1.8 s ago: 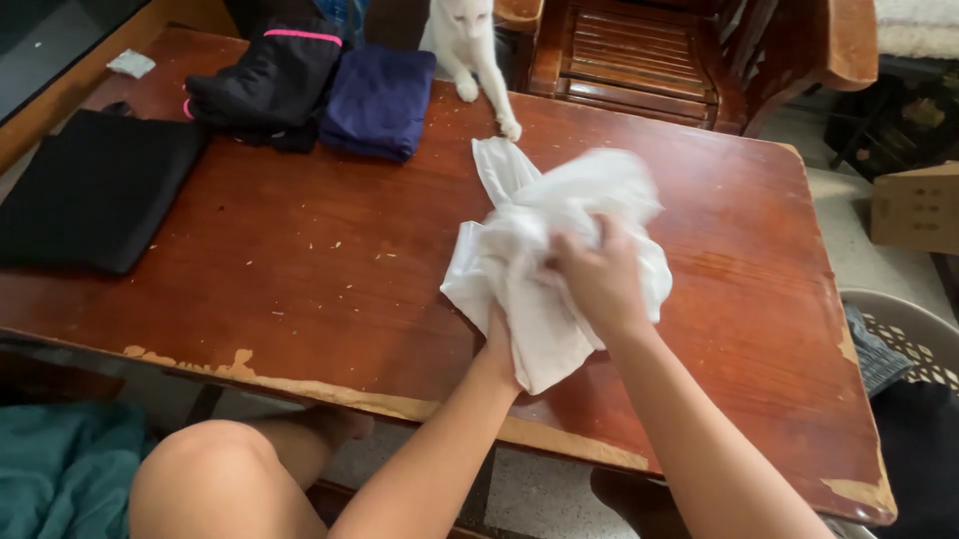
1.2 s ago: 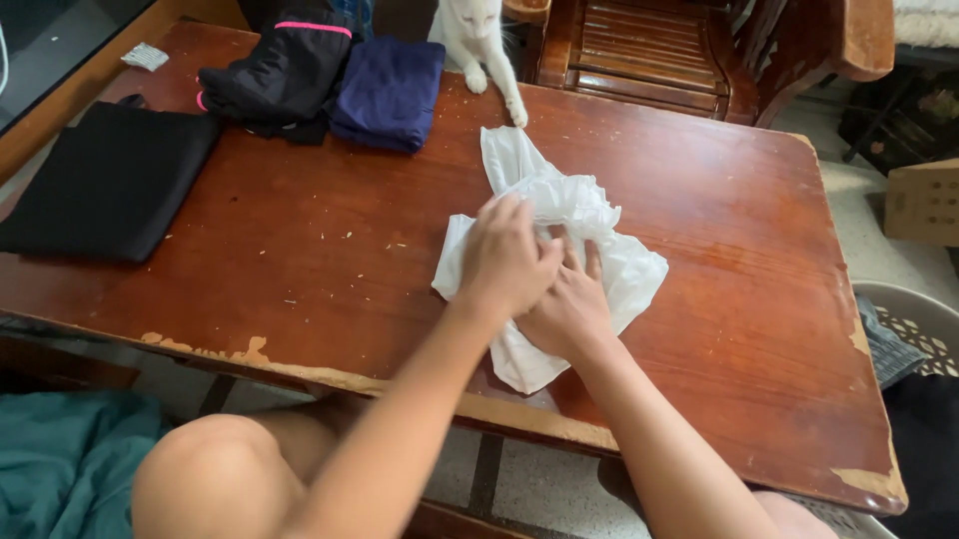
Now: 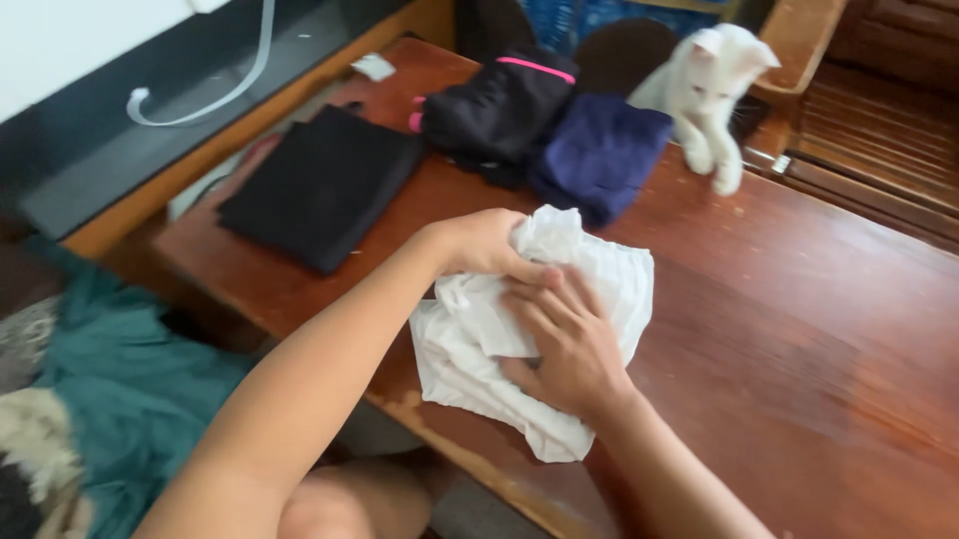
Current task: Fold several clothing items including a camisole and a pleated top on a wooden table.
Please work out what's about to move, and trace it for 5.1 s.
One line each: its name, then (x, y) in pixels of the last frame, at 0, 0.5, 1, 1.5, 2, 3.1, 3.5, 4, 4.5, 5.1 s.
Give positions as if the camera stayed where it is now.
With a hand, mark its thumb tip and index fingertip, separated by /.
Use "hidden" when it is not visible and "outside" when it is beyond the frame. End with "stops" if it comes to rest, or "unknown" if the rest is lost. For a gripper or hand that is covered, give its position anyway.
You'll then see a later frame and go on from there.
white pleated top: (532, 329) (429, 273) (359, 155) (312, 165) (345, 181) stops
navy polka-dot camisole: hidden hidden hidden hidden outside outside outside outside (871, 486) (846, 429)
left hand: (551, 283)/(539, 245) (413, 204)/(426, 191) (387, 136)/(368, 102) (329, 213)/(300, 169) outside outside outside outside/(76, 475) (704, 307)/(715, 300) (651, 388)/(651, 381)
right hand: (506, 360)/(499, 303) (464, 272)/(466, 269) (382, 164)/(391, 179) (344, 285)/(377, 239) outside/(115, 518) outside outside (385, 441)/(410, 390) outside outside

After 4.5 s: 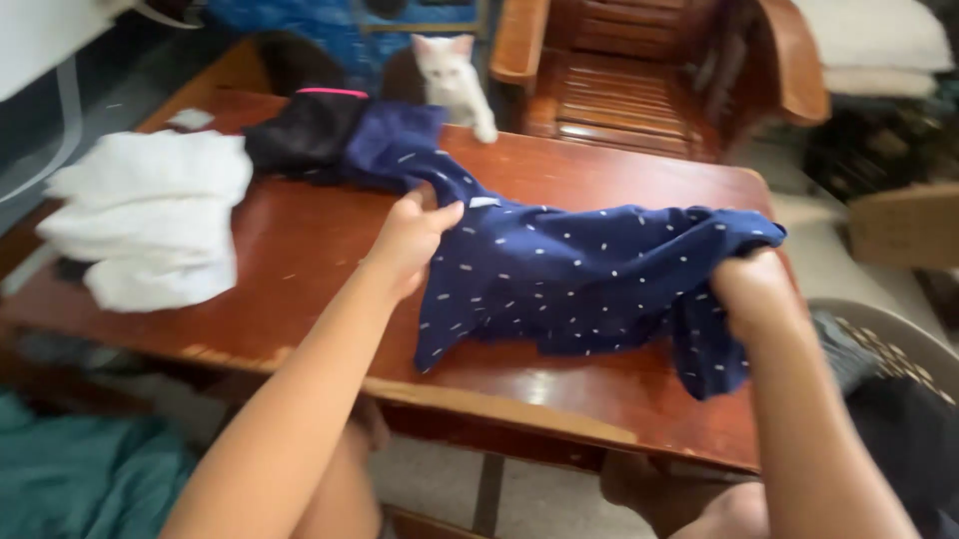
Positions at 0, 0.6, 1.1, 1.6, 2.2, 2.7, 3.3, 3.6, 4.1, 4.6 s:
navy polka-dot camisole: (584, 281) (600, 271) (578, 264) (540, 311) (584, 360) (570, 342) (592, 341) (579, 356) (597, 350) (547, 303)
left hand: (458, 208)/(467, 203) (474, 291)/(476, 289) (351, 184)/(363, 196) (421, 230)/(400, 215) (559, 341)/(551, 361) (505, 249)/(521, 270) (532, 249)/(528, 243) (623, 329)/(626, 271) (634, 283)/(626, 290) (456, 160)/(511, 183)
right hand: (675, 254)/(675, 249) (709, 328)/(727, 296) (814, 273)/(800, 274) (731, 292)/(755, 275) (688, 339)/(703, 323) (610, 350)/(623, 331) (755, 249)/(747, 262) (698, 263)/(701, 267) (611, 301)/(605, 288) (567, 301)/(559, 288)

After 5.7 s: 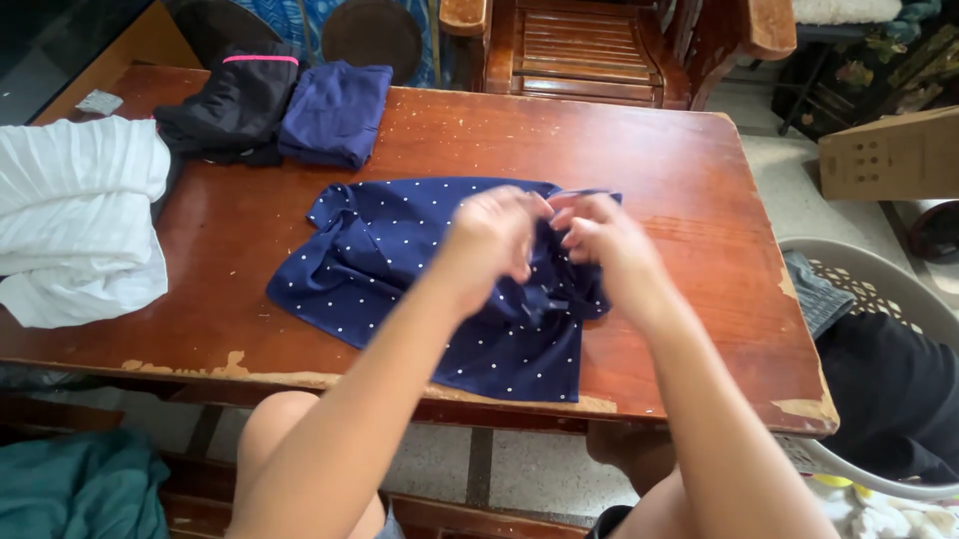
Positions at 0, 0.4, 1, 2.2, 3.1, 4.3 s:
navy polka-dot camisole: (442, 284) (454, 287) (419, 289) (475, 310) (488, 308) (517, 286)
left hand: (534, 204)/(544, 220) (375, 101)/(393, 89) (270, 60)/(263, 15) (480, 119)/(499, 75) (541, 294)/(556, 226) (390, 235)/(397, 209)
right hand: (575, 240)/(547, 221) (530, 318)/(528, 282) (538, 279)/(546, 274) (513, 246)/(508, 215) (559, 151)/(540, 182) (769, 126)/(804, 112)

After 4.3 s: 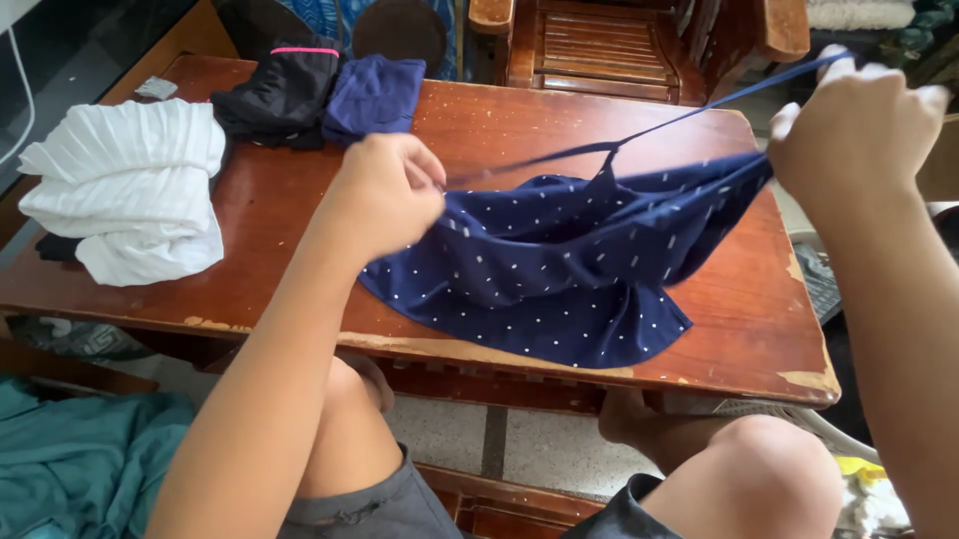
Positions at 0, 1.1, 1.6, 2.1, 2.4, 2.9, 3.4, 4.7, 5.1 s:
navy polka-dot camisole: (547, 262) (519, 270) (537, 269) outside (576, 156) (569, 186) (564, 210) (536, 239) (535, 249)
left hand: (433, 208)/(439, 184) (379, 256)/(382, 242) (455, 214)/(468, 189) outside (465, 232)/(464, 212) (426, 239)/(399, 250) (437, 324)/(417, 335) (398, 294)/(399, 289) (395, 333)/(402, 323)
right hand: (798, 116)/(833, 103) (573, 318)/(599, 262) (659, 231)/(666, 228) outside (682, 253)/(701, 250) (777, 263)/(768, 283) (745, 304)/(737, 305) (681, 354)/(678, 343) (686, 392)/(679, 372)

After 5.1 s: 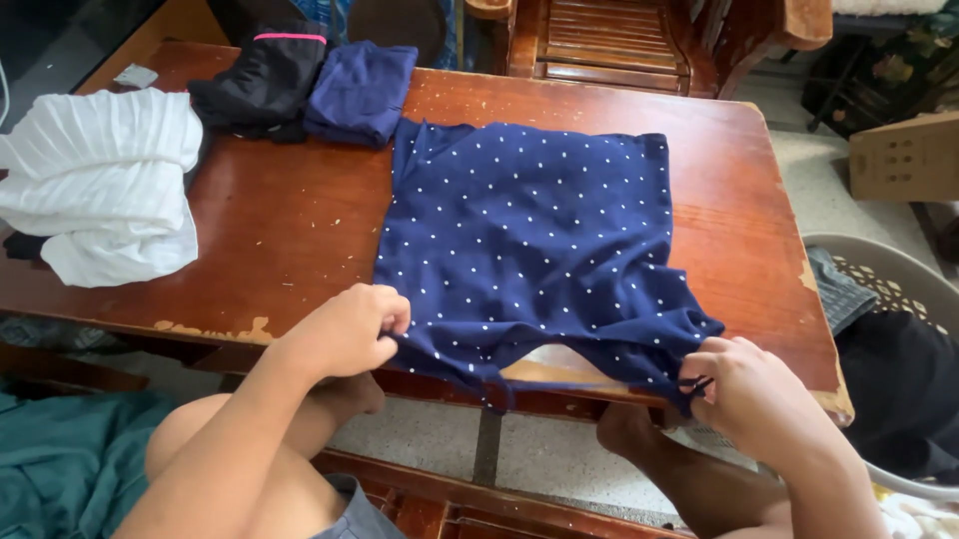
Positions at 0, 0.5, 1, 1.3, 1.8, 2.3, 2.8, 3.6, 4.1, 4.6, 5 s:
navy polka-dot camisole: (532, 252) (531, 259) (539, 231) (539, 211) (559, 184) (560, 217) (556, 239) (564, 243) (558, 240) (571, 232) (560, 212)
left hand: (383, 340)/(391, 329) (392, 364)/(396, 349) (409, 198)/(373, 203) (419, 235)/(391, 235) (419, 85)/(420, 106) (430, 227)/(418, 240) (421, 246)/(403, 216) (469, 245)/(440, 206) (555, 296)/(553, 296) (474, 213)/(501, 205) (493, 180)/(492, 137)
right hand: (691, 403)/(683, 382) (661, 413)/(657, 381) (667, 212)/(719, 174) (643, 266)/(684, 272) (757, 131)/(738, 136) (691, 255)/(691, 263) (684, 274)/(717, 247) (647, 257)/(674, 222) (544, 212)/(557, 169) (607, 154)/(605, 157) (654, 145)/(651, 149)

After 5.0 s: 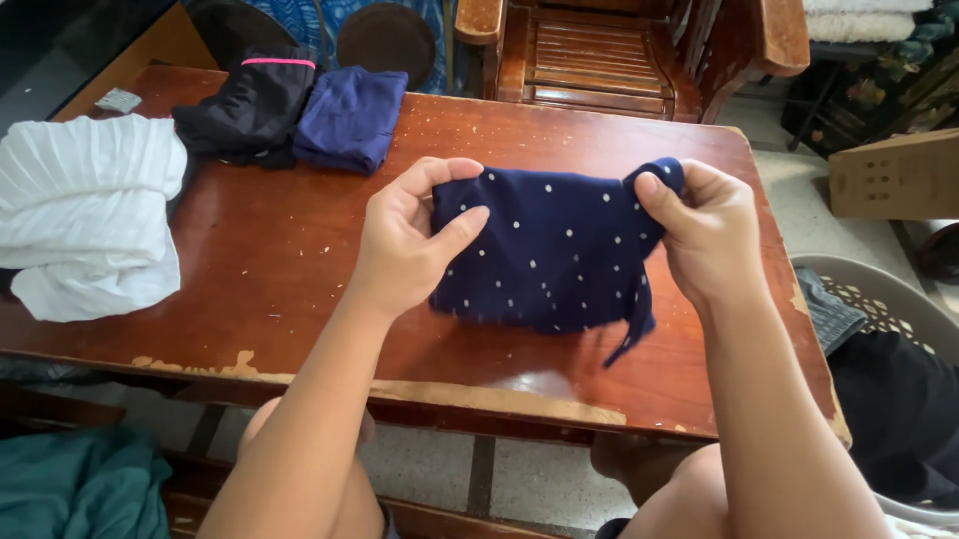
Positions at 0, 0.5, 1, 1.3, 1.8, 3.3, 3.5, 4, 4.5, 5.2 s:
navy polka-dot camisole: (551, 247) (563, 188) (534, 293) (534, 293) (538, 289) (396, 286) (328, 262) (103, 196) (113, 165) (113, 165)
left hand: (483, 216)/(482, 173) (485, 176)/(475, 125) (461, 357)/(469, 338) (472, 266)/(469, 253) (514, 277)/(486, 232) (298, 275)/(351, 274) (150, 308)/(255, 269) (79, 320)/(160, 293) (58, 281)/(79, 269) outside
right hand: (643, 181)/(641, 183) (659, 144)/(667, 146) (592, 344)/(595, 338) (598, 262)/(594, 247) (545, 351)/(570, 380) (391, 272)/(348, 270) (291, 252)/(247, 249) (101, 203)/(47, 184) (54, 268)/(35, 273) outside

